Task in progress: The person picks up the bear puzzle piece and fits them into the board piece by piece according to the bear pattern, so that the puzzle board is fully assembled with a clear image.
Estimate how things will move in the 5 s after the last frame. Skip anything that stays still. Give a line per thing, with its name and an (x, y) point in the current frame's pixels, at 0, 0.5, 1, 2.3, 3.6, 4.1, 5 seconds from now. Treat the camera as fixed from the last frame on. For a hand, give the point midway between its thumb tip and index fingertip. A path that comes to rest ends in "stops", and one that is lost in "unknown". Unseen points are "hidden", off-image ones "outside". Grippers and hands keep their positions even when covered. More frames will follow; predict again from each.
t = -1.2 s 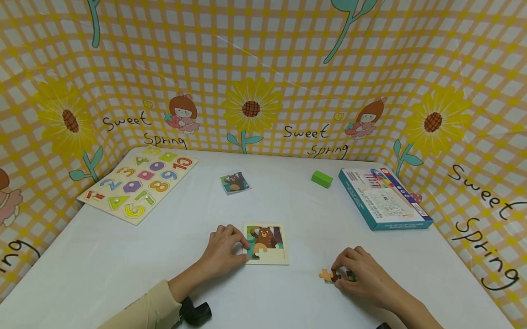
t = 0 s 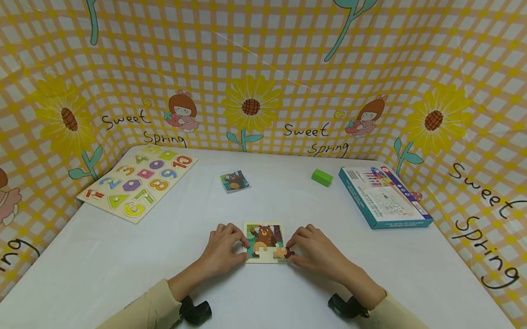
orange and brown bear puzzle piece: (282, 253) (270, 251) (264, 250) stops
left hand: (263, 250) (263, 250) (263, 250) (274, 251) stops
right hand: (302, 253) (291, 251) (286, 251) (285, 251) (284, 252) (284, 252) (331, 256)

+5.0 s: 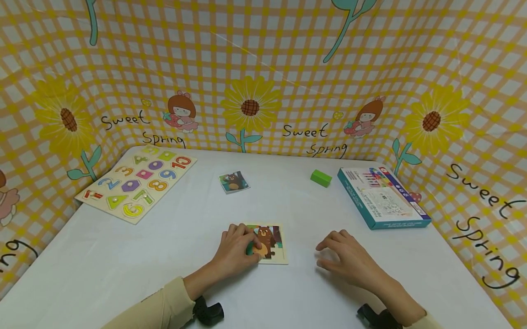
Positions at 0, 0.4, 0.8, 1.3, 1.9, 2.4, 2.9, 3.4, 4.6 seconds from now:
green corner puzzle piece: (352, 272) (352, 271) (353, 275) (354, 275) (330, 263) (296, 255) (282, 252) stops
left hand: (273, 250) (273, 250) (273, 250) (274, 251) (273, 250) (273, 250) (273, 251) (273, 251) (285, 251)
right hand: (330, 256) (353, 268) (363, 274) (367, 275) (346, 265) (314, 257) (299, 253) stops

